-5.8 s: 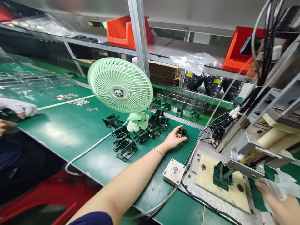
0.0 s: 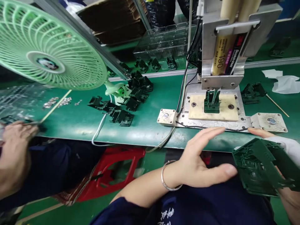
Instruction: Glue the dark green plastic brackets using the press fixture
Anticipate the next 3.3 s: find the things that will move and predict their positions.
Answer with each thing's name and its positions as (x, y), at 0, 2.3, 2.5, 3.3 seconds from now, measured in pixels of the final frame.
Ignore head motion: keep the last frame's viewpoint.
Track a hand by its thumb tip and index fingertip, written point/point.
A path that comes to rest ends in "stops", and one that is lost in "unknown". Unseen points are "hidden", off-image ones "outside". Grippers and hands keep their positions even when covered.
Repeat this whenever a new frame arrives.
left hand: (234, 174)/(229, 130) (175, 91)/(169, 83) (175, 91)/(166, 80) (176, 92)/(171, 80)

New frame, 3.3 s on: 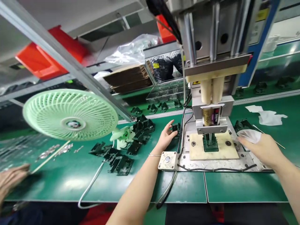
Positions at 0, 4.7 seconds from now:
dark green plastic bracket: (210, 142) (258, 198)
dark green plastic bracket: (176, 129) (212, 140)
white wiping tissue: (249, 136) (284, 184)
left hand: (177, 131)/(173, 120) (216, 148)/(207, 129)
right hand: (238, 136)/(238, 138) (265, 198)/(259, 175)

